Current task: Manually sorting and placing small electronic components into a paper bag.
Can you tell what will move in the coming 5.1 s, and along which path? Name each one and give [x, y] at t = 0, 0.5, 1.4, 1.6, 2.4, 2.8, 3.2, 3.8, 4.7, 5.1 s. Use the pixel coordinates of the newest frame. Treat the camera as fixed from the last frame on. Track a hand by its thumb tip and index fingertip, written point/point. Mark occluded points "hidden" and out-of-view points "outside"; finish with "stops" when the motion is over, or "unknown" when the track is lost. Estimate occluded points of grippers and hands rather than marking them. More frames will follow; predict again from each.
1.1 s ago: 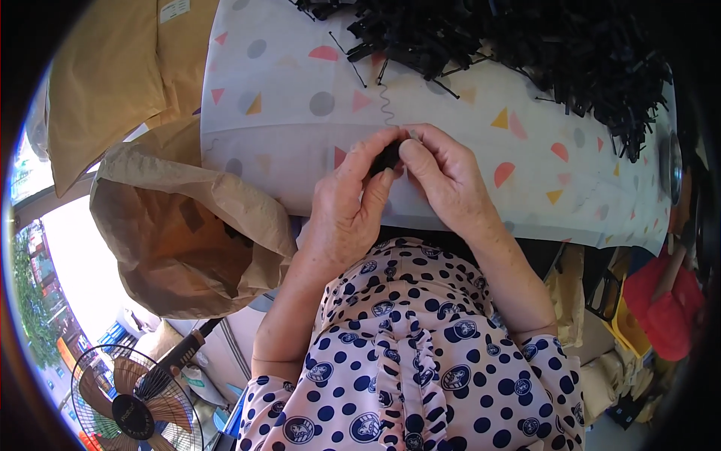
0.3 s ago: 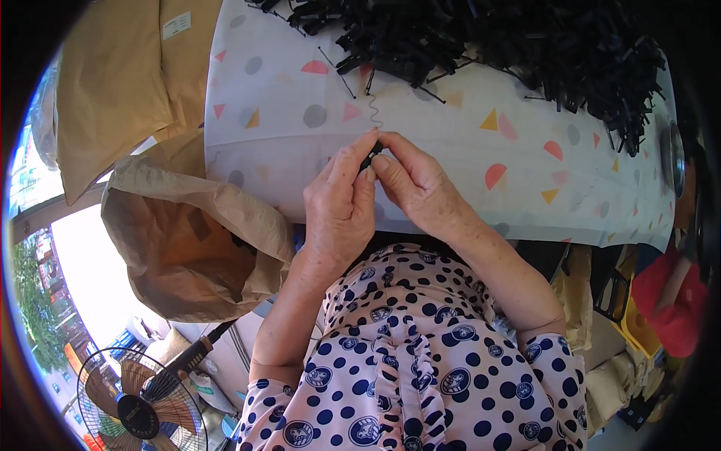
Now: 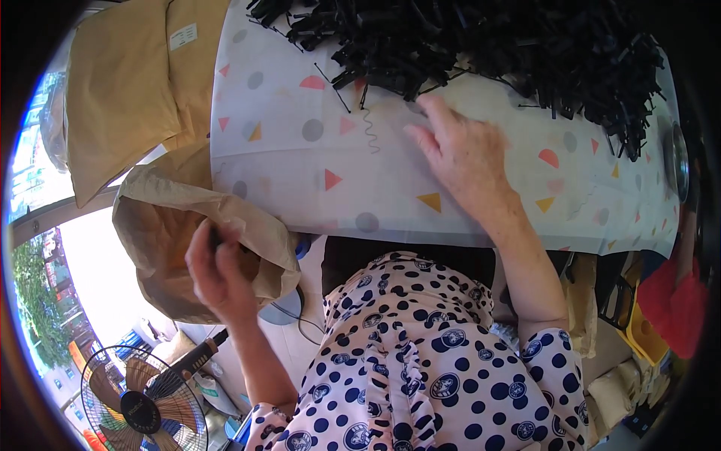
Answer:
small black plastic component: hidden [421, 118] [385, 172] [386, 175] [366, 145] [393, 176] [392, 179] [375, 169] hidden hidden
small black plastic component: hidden [387, 101] [379, 118] [379, 118] [379, 118] [379, 118] [379, 118] [379, 118] [376, 111] [394, 134]
left hand: [228, 243]/[214, 220] [341, 199]/[330, 161] [401, 185]/[392, 153] [399, 190]/[394, 162] [379, 159]/[374, 125] [382, 172]/[399, 139] [393, 192]/[400, 155] [372, 182]/[374, 149] [236, 240]/[215, 216] [403, 146]/[401, 123]
right hand: [416, 131]/[424, 114] [452, 113]/[456, 129] [411, 182]/[407, 177] [404, 184]/[402, 181] [422, 158]/[411, 153] [417, 169]/[408, 162] [398, 179]/[395, 163] [382, 174]/[372, 160] [386, 132]/[398, 113] [409, 153]/[409, 141]

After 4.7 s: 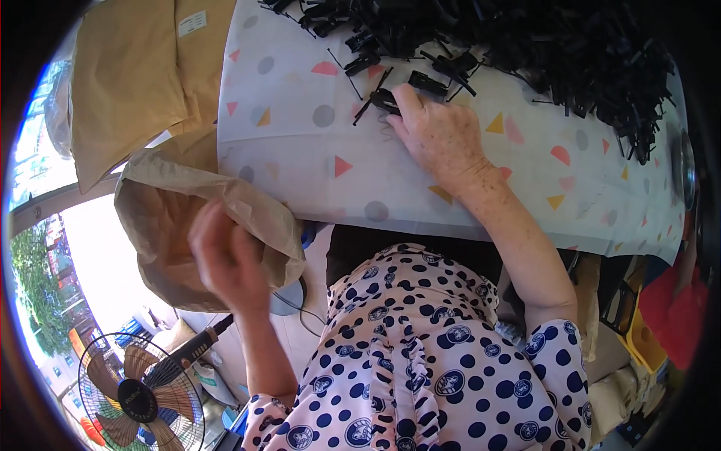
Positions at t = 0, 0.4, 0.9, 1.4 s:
small black plastic component: [386, 101] [405, 125] [495, 121] [450, 185]
left hand: [240, 229]/[219, 203] [415, 137]/[413, 114] [395, 102]/[383, 63] [428, 167]/[448, 164]
right hand: [396, 124]/[409, 105] [420, 145]/[420, 132] [492, 132]/[507, 119] [468, 186]/[468, 175]

